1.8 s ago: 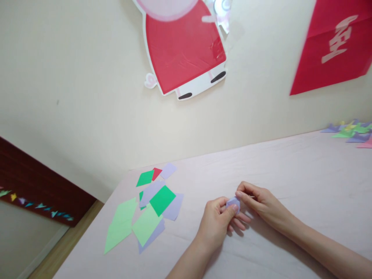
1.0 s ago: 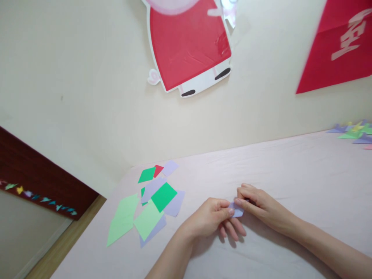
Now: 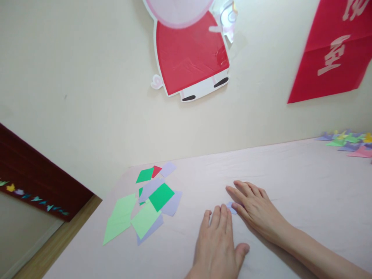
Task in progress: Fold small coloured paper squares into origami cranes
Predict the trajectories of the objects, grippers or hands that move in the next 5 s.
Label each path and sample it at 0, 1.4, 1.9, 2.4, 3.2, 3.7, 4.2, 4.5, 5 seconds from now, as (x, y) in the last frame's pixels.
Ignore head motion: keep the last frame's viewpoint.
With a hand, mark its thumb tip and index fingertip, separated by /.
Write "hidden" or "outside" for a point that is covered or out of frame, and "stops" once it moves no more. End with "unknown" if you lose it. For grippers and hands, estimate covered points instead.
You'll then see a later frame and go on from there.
lavender origami crane: (231, 208) (236, 206) (236, 209) (237, 209) (232, 194) (233, 197) stops
left hand: (249, 243)/(229, 210) (235, 209)/(235, 207) (232, 206)/(232, 208) (232, 206)/(233, 209) (228, 198)/(229, 201) (234, 200)/(236, 205) (235, 200)/(237, 207) (235, 201)/(236, 205) (234, 199)/(234, 204)
right hand: (236, 200)/(227, 190) (243, 201)/(239, 207) (239, 203)/(243, 210) (238, 201)/(242, 208) (237, 195)/(239, 195) (237, 197)/(235, 197) (238, 197)/(236, 201) stops

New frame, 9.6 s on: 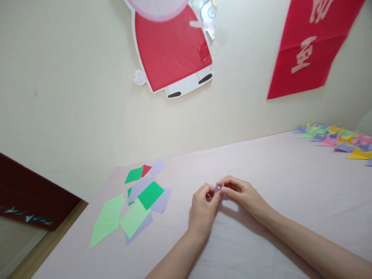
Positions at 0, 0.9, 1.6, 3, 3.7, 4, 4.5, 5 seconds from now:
lavender origami crane: (220, 190) (224, 191) (224, 189) (226, 189) (227, 189) (226, 193) (229, 195) (221, 191)
left hand: (222, 190)/(220, 199) (220, 189)/(221, 190) (221, 190)/(220, 193) (224, 189)/(221, 193) (224, 189)/(221, 193) (222, 190)/(221, 193) (225, 194)/(225, 194) (218, 188)/(216, 193)
right hand: (221, 189)/(220, 190) (222, 187)/(223, 191) (222, 189)/(223, 193) (223, 189)/(222, 192) (224, 188)/(224, 192) (223, 187)/(224, 191) (225, 185)/(227, 190) (224, 186)/(224, 179)

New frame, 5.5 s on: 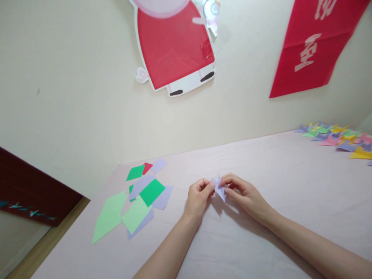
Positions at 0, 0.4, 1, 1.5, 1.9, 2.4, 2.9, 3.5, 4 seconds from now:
left hand: (216, 182)/(214, 191) (221, 187)/(219, 192) (221, 187)/(220, 189) (220, 187)/(216, 190) (219, 187)/(209, 185) (222, 193)/(217, 183) (225, 196)/(221, 206) (228, 200)/(220, 206) (223, 194)/(219, 200)
right hand: (224, 189)/(219, 188) (224, 184)/(228, 187) (223, 185)/(225, 186) (222, 186)/(227, 187) (221, 185)/(228, 182) (221, 188)/(223, 193) (222, 188)/(225, 196) (222, 186)/(228, 197) (224, 187)/(224, 191)

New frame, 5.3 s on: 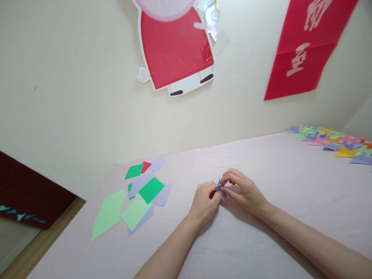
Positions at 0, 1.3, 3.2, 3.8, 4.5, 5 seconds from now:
lavender origami crane: (221, 188) outside hidden hidden hidden hidden
light green paper square: (113, 202) (113, 202) (113, 202) (111, 205) (103, 200) (222, 190)
left hand: (219, 191)/(221, 200) (226, 193)/(226, 200) (220, 192)/(223, 197) (115, 200)/(109, 194) (109, 194)/(103, 197) (215, 187)/(216, 187)
right hand: (222, 186)/(222, 188) outside (247, 183)/(244, 181) (228, 197)/(224, 197) (229, 196)/(225, 197) (234, 192)/(229, 183)

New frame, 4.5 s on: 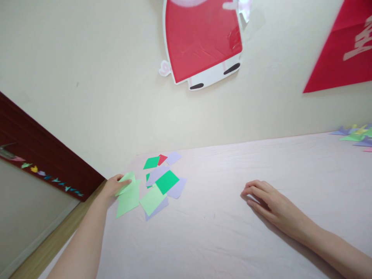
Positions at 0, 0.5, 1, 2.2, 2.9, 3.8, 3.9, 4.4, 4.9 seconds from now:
light green paper square: (126, 184) (241, 191) (252, 202) (246, 194) (246, 194) (247, 195) (248, 195) (242, 195) (246, 196)
left hand: (130, 180)/(126, 182) (233, 187)/(234, 188) (240, 216)/(248, 213) (248, 222)/(246, 200) (249, 221)/(249, 203) (244, 217)/(239, 211) (241, 217)/(238, 211) (232, 220)/(232, 208) (238, 221)/(242, 189)
right hand: (249, 199)/(243, 200) (256, 197)/(250, 185) (265, 207)/(261, 213) (251, 189)/(251, 192) (252, 190)/(250, 193) (265, 196)/(252, 190) (269, 196)/(256, 189) (260, 194)/(252, 188) (254, 201)/(247, 204)

